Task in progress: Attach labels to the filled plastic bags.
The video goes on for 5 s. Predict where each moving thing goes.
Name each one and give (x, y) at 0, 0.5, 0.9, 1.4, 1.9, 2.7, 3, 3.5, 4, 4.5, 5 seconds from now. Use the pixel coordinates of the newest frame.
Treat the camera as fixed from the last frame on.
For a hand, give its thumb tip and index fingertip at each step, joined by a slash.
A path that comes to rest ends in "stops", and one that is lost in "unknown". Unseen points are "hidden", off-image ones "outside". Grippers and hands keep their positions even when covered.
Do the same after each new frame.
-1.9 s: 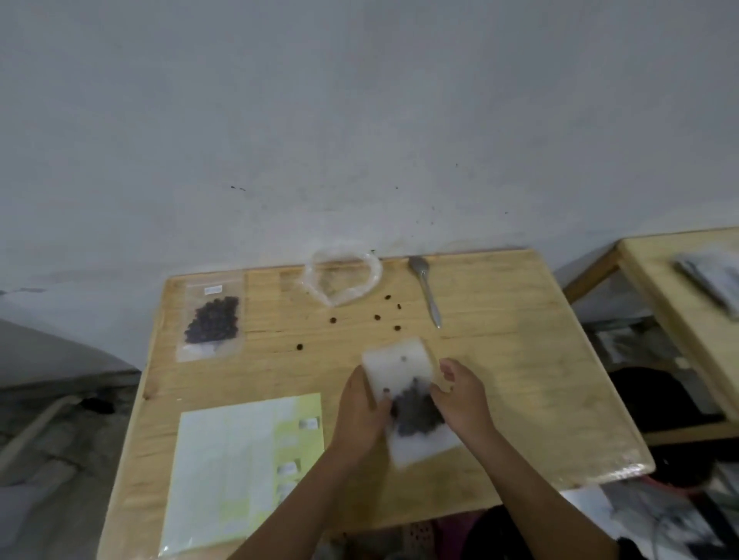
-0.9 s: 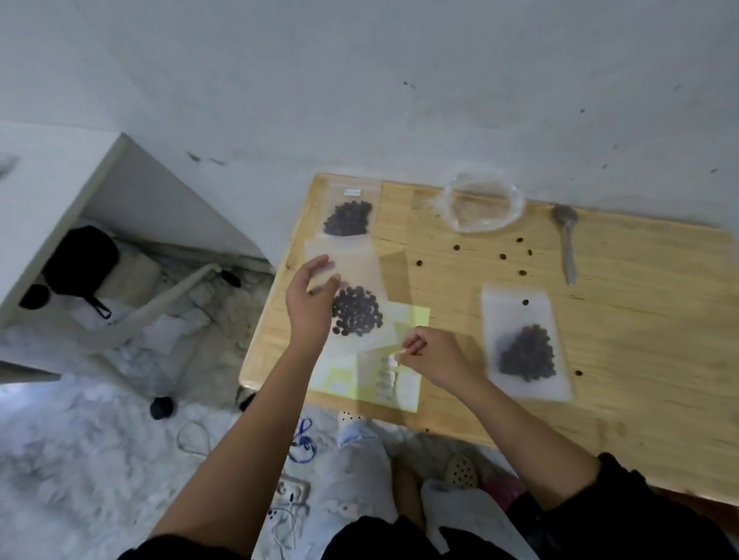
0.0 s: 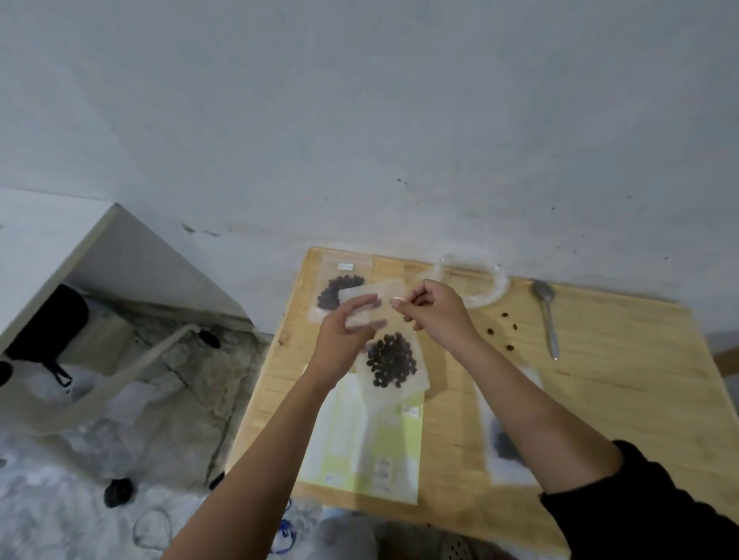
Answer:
clear pouch of coffee beans: (385, 346) (378, 322) (354, 312) (338, 299) (337, 294) (351, 298) (336, 288) (341, 283) stops
clear pouch of coffee beans: (506, 439) (506, 439) (506, 439) (506, 439) (506, 439) (506, 439) (506, 439) (514, 420) (526, 421) (443, 388) (334, 386)
small white label: (397, 300) (369, 277) (348, 266) (333, 261) (336, 249) (346, 263) stops
left hand: (374, 328)/(377, 297) (364, 291)/(370, 264) (344, 274)/(350, 248) (326, 257)/(330, 246) (319, 259)/(312, 225) (337, 287)/(328, 261) (370, 272)/(357, 248) (501, 408)/(481, 376) (517, 412)/(490, 377) (432, 364)/(423, 337) (314, 372)/(310, 345)
right hand: (392, 299)/(407, 305) (364, 279)/(376, 279) (342, 264)/(370, 264) (331, 258)/(351, 251) (348, 252)/(356, 240) (344, 298)/(360, 277) (400, 282)/(417, 264) (530, 408)/(544, 391) (543, 424)/(551, 404) (460, 390)/(466, 374) (387, 416)/(379, 412)

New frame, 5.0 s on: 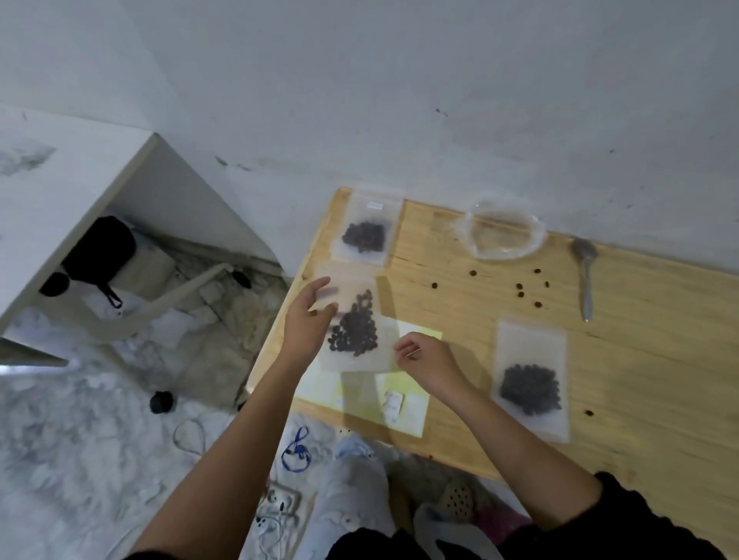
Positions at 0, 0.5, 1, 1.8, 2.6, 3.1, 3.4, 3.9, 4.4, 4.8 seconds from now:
clear pouch of coffee beans: (351, 320) (338, 323) (367, 302) (353, 307) (371, 313) (389, 300) (387, 270) (365, 245) (358, 228) (357, 228)
small white label: (394, 401) (392, 401) (431, 330) (402, 386) (415, 386) (421, 274) (394, 241) (380, 217) (373, 205) (370, 205)
left hand: (333, 305)/(330, 278) (318, 310)/(313, 284) (346, 290)/(347, 262) (332, 296)/(331, 269) (348, 302)/(350, 275) (367, 288)/(371, 254) (375, 256)/(382, 234) (369, 225)/(371, 208) (360, 212)/(365, 193) (356, 210)/(362, 191)
right hand: (401, 356)/(393, 351) (390, 386)/(387, 392) (425, 330)/(432, 324) (397, 382)/(399, 381) (421, 383)/(427, 384) (411, 275)/(413, 267) (392, 239)/(394, 234) (379, 208)/(384, 200) (373, 195)/(379, 188) (367, 194)/(379, 190)

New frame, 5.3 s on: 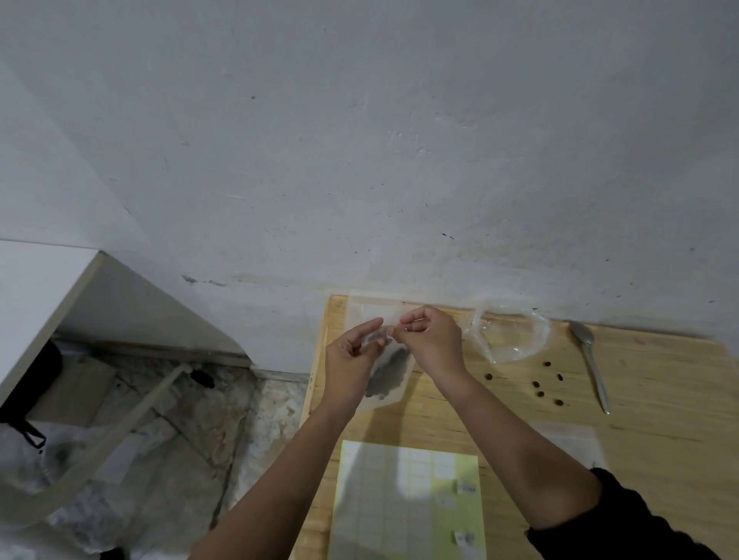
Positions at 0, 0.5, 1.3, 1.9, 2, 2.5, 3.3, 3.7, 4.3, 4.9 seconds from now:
clear pouch of coffee beans: (386, 366) (388, 355) (378, 350) (372, 342) (371, 343) (362, 336) stops
clear pouch of coffee beans: (575, 447) (575, 447) (575, 447) (575, 447) (575, 447) (575, 447) (569, 476) (414, 478) (385, 486) (465, 428)
small white label: (388, 331) (385, 324) (372, 309) stops
small white label: (464, 538) (464, 538) (464, 538) (464, 538) (464, 538) (464, 538) (464, 538) (464, 538) (459, 505) (507, 408)
left hand: (379, 343)/(381, 321) (375, 322)/(377, 313) (355, 319)/(348, 297) (365, 354)/(360, 344) (363, 351)/(356, 341) (510, 385)/(500, 359) (572, 463)/(558, 432) (410, 470)/(401, 447) (376, 475)/(370, 451) (464, 415)/(458, 387)
right hand: (388, 327)/(400, 320) (383, 317)/(414, 305) (391, 338)/(402, 312) (373, 358)/(388, 330) (377, 354)/(389, 330) (571, 406)/(578, 387) (602, 484)/(606, 450) (491, 510)/(484, 494) (464, 506)/(457, 510) (499, 410)/(511, 410)

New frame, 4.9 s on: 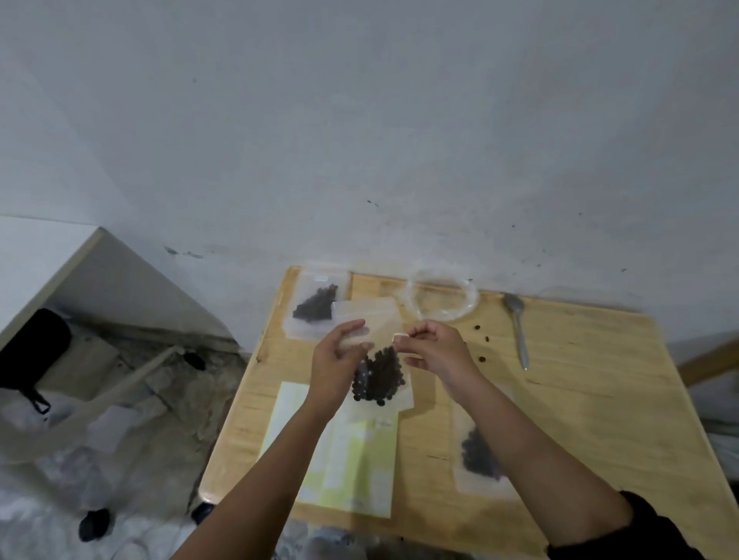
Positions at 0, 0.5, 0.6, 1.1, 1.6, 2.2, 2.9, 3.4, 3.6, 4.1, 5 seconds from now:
clear pouch of coffee beans: (375, 361) (377, 345) (374, 340) (367, 334) (349, 315) (342, 308) (342, 309) (338, 307) (337, 307) (336, 303) (322, 305)
small white label: (401, 336) (386, 307) (384, 305) (374, 296) (357, 285) (351, 280) (349, 280) (346, 279) (345, 280) (344, 280) (331, 280)
left hand: (368, 345)/(364, 322) (368, 332)/(370, 299) (367, 328)/(368, 296) (359, 323)/(364, 288) (344, 311)/(347, 278) (339, 297)/(335, 273) (336, 297)/(336, 273) (338, 280)/(335, 269) (334, 279)/(333, 269) (335, 275)/(333, 267) (317, 275)/(318, 257)
right hand: (394, 338)/(403, 337) (380, 306)/(389, 310) (377, 303)/(386, 306) (366, 293)/(378, 296) (363, 281)/(370, 280) (355, 279)/(354, 281) (351, 276)/(353, 279) (345, 275)/(348, 278) (346, 277)/(349, 281) (341, 277)/(349, 281) (345, 285)/(350, 274)

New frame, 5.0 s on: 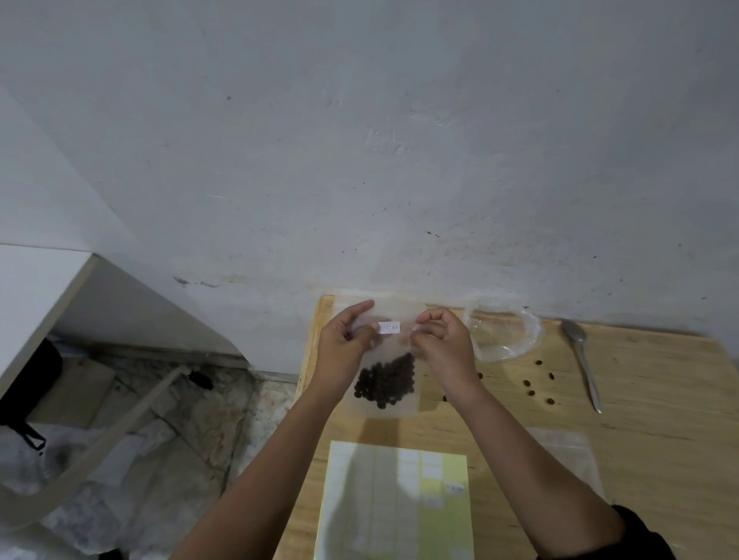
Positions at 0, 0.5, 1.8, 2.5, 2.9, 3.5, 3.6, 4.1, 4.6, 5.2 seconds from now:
clear pouch of coffee beans: (386, 364) (366, 349) (354, 339) stops
clear pouch of coffee beans: (568, 463) (568, 463) (546, 489) (558, 496) (444, 459) (369, 457) (391, 448) (491, 405) (483, 380) (439, 377)
small white label: (389, 328) (366, 318) stops
small white label: (455, 487) (455, 487) (455, 487) (455, 487) (458, 476) (463, 460) (473, 438) (498, 362) (483, 331) (444, 333)
left hand: (375, 326)/(373, 301) (343, 340)/(336, 316) (553, 485)/(517, 438) (561, 503)/(579, 471) (442, 459)/(447, 433) (361, 459)/(359, 431) (385, 449)/(379, 417) (483, 404)/(491, 353) (472, 371)/(484, 320) (434, 366)/(446, 316)
right hand: (407, 335)/(415, 324) (386, 333)/(386, 312) (591, 494)/(600, 468) (591, 504)/(609, 487) (506, 474)/(504, 465) (462, 461)/(468, 468) (468, 437)/(475, 445) (501, 363)/(511, 371) (484, 333)/(493, 339) (449, 332)/(480, 318)

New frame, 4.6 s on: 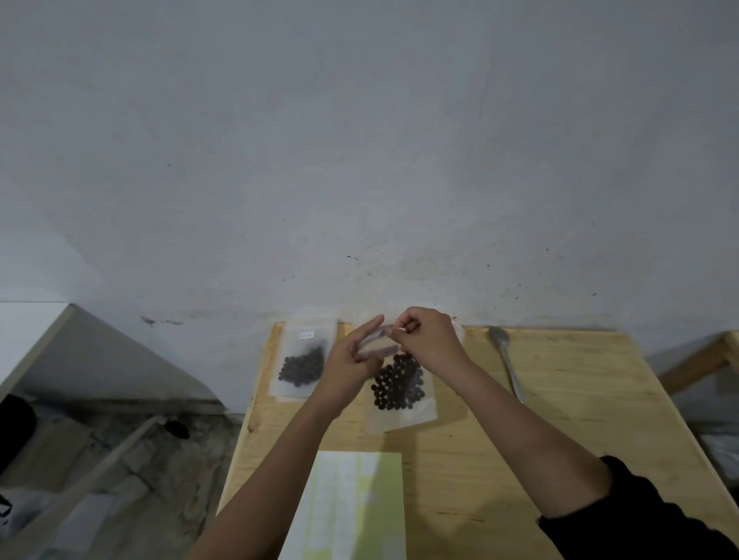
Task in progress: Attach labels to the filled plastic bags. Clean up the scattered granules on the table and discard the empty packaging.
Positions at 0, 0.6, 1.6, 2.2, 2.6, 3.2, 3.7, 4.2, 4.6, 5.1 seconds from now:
clear pouch of coffee beans: (396, 373) (357, 373) (304, 365) (309, 360) (313, 357) (302, 356) stops
small white label: (388, 329) (358, 334) (307, 332) stops
left hand: (378, 362)/(383, 318) (347, 361)/(351, 317) (282, 350)/(273, 329) (296, 346)/(286, 330) (307, 335)/(302, 317) (363, 433)/(357, 399) (367, 435)/(358, 402) (453, 463)/(443, 435) (479, 471)/(465, 428) (481, 472)/(468, 429)
right hand: (386, 330)/(393, 334) (354, 330)/(385, 318) (310, 351)/(322, 335) (309, 358)/(319, 334) (349, 340)/(352, 326) (374, 411)/(377, 397) (388, 412)/(384, 409) (538, 472)/(535, 461) (555, 500)/(559, 486) (555, 498)/(559, 488)

